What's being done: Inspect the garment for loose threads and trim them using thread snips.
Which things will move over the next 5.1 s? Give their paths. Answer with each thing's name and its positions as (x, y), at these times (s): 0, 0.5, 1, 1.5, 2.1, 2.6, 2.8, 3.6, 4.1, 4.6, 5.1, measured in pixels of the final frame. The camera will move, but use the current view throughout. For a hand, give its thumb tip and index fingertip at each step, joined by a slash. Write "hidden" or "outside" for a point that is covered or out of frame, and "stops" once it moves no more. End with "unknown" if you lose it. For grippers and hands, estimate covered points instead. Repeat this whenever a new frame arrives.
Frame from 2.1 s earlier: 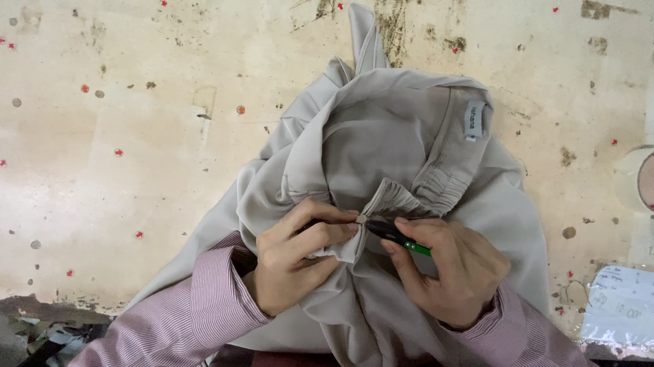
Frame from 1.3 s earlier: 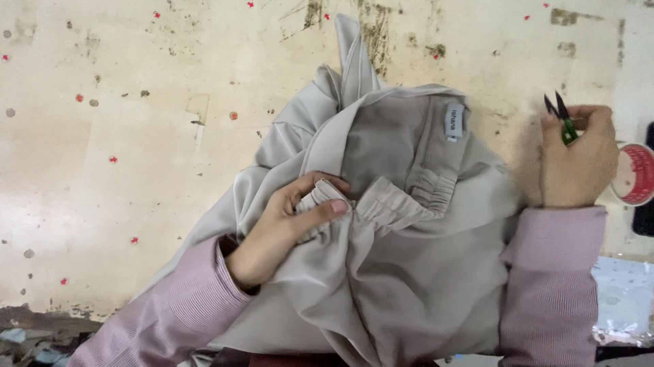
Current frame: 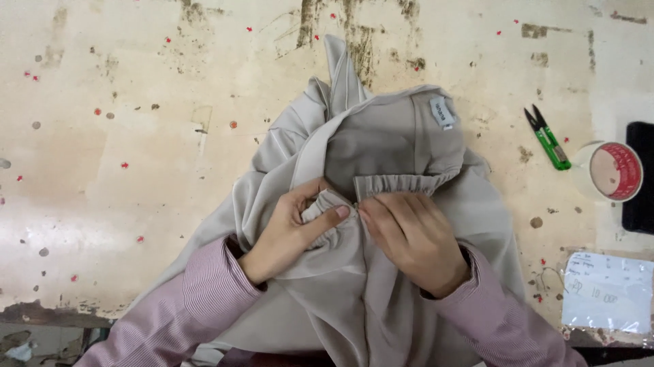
light gray garment with elastic waistband: (363, 229) (365, 224) (365, 226) (359, 210) (359, 209) (373, 210) (375, 206) (364, 214) (370, 212) (366, 209) (360, 196)
green thread snips with black blades: (548, 139) (548, 139) (548, 139) (548, 139) (548, 139) (548, 139) (548, 139) (548, 139) (547, 130) (506, 153) (390, 234)
left hand: (349, 204)/(347, 203) (349, 183)/(330, 208) (354, 198)/(341, 215) (329, 171)/(327, 163) (363, 267)/(366, 257) (387, 332)/(398, 338) (384, 327)/(392, 330) (347, 201)/(350, 179) (311, 238)/(321, 180) (343, 230)/(338, 219) (333, 235)/(318, 260)
right hand: (362, 208)/(360, 200) (425, 176)/(412, 158) (361, 220)/(361, 213) (335, 268)/(328, 267) (366, 227)/(367, 233) (381, 194)/(382, 197) (381, 189)/(384, 191) (348, 249)/(344, 241) (546, 118)/(559, 111) (521, 139)/(496, 127) (379, 245)/(386, 230)

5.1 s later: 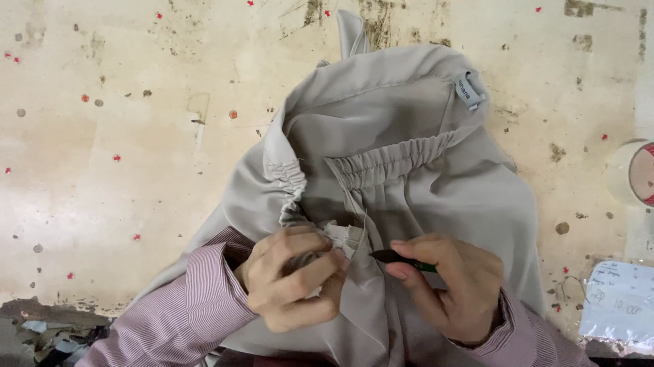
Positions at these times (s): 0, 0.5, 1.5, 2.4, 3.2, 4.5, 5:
light gray garment with elastic waistband: (373, 214) (370, 213) (372, 214) (372, 216) (371, 216) (386, 298) (381, 253)
green thread snips with black blades: (407, 261) (394, 256) (395, 255) (394, 257) (411, 319) hidden (560, 189)
left hand: (340, 260)/(322, 286) (352, 265)/(347, 281) (353, 268)/(347, 286) (353, 275)/(348, 292) (355, 279)/(351, 288) (313, 184)/(311, 160) (397, 284)/(372, 266)
right hand: (392, 267)/(401, 249) (380, 255)/(394, 241) (376, 254)/(391, 240) (381, 258)/(393, 241) (392, 303)/(384, 284) (586, 243)/(610, 241) (384, 241)/(386, 226)

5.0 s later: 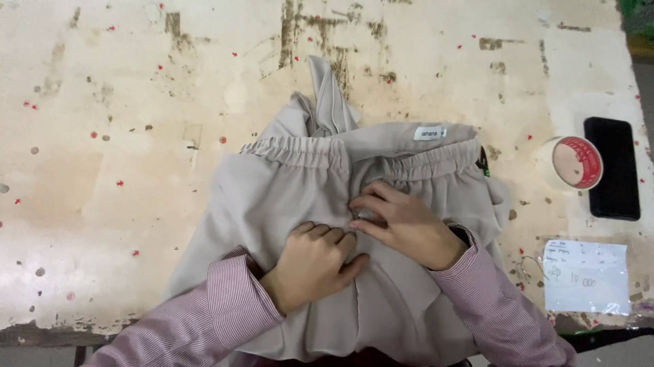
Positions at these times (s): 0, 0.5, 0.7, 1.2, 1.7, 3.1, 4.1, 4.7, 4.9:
light gray garment with elastic waistband: (353, 234) (347, 225) (346, 226) (346, 225) (348, 237) (322, 234) (361, 238) (305, 132) (310, 137)
left hand: (368, 258)/(347, 247) (362, 242)/(340, 230) (351, 235)/(338, 228) (362, 287)/(346, 282) (333, 188)/(323, 175) (234, 161)/(255, 158) (197, 169)/(210, 153) (137, 173)/(127, 147) (109, 192)/(96, 186)
right hand: (354, 223)/(355, 212) (358, 212)/(362, 209) (351, 211)/(353, 206) (363, 183)/(362, 186) (383, 178)/(379, 175) (410, 207)/(415, 186) (555, 156)/(545, 129) (502, 169)/(500, 179) (474, 189)/(495, 210)

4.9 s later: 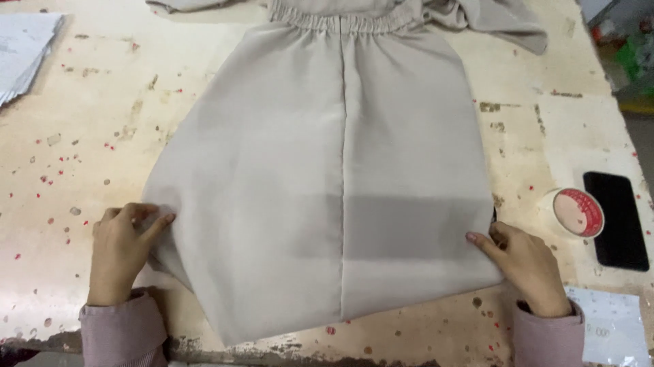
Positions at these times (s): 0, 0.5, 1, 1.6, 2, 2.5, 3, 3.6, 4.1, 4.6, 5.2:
light gray garment with elastic waistband: (332, 178) (328, 176) (341, 176) (341, 173) (348, 193) (329, 180) (324, 194) (304, 211) (328, 200) (333, 225) (335, 217)
left hand: (167, 217)/(155, 212) (154, 244)/(151, 258) (51, 137)/(34, 104) (162, 205)/(159, 221) (63, 173)/(65, 148) (176, 224)/(165, 198) (103, 253)/(110, 223) (59, 254)/(39, 248) (29, 250)/(40, 240) (82, 287)/(100, 278) (228, 268)/(218, 252)
right hand: (474, 229)/(496, 249) (491, 261)/(497, 261) unknown

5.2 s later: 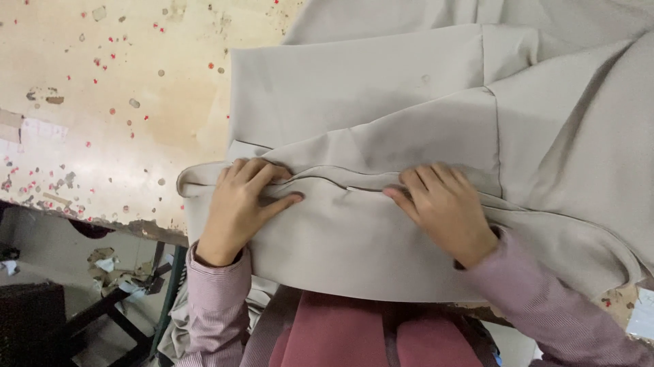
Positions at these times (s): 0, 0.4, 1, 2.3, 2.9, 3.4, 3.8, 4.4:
light gray garment with elastic waistband: (429, 158) (434, 152) (437, 152) (474, 125) (482, 124) (459, 120) (468, 122) (471, 114)
left hand: (298, 197)/(288, 178) (278, 165)/(277, 167) (261, 181)/(257, 174) (301, 121)/(314, 124) (323, 147)/(338, 138) (299, 127)/(301, 120) (330, 132)/(333, 114) (321, 132)/(321, 135)
right hand: (389, 190)/(405, 180) (399, 189)/(405, 187) (423, 188)/(435, 180) (423, 189)/(424, 182) (329, 194)/(345, 100) (391, 161)/(385, 162) (454, 176)/(449, 163) (468, 176)/(461, 175)

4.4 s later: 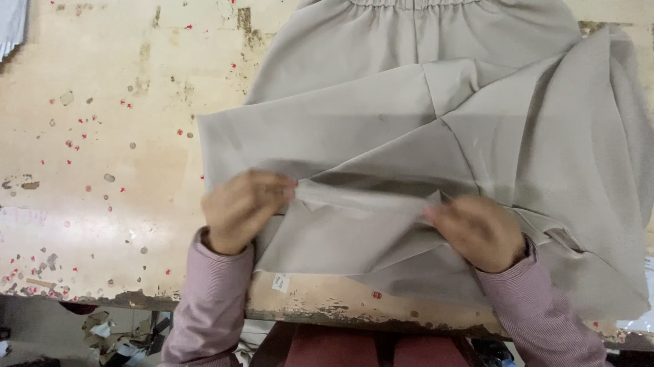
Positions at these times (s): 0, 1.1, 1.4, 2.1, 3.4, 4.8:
light gray garment with elastic waistband: (419, 158) (441, 168) (437, 164) (443, 162) (445, 153) (450, 148)
left hand: (284, 194)/(285, 196) (330, 210)/(331, 206) (318, 203)/(322, 215) (264, 161)/(255, 149) (329, 200)/(331, 204) (298, 197)/(290, 206)
right hand: (429, 211)/(422, 212) (452, 226)/(451, 217) (463, 221)/(466, 233) (452, 207)/(443, 206) (459, 228)/(464, 216) (501, 229)/(501, 244)

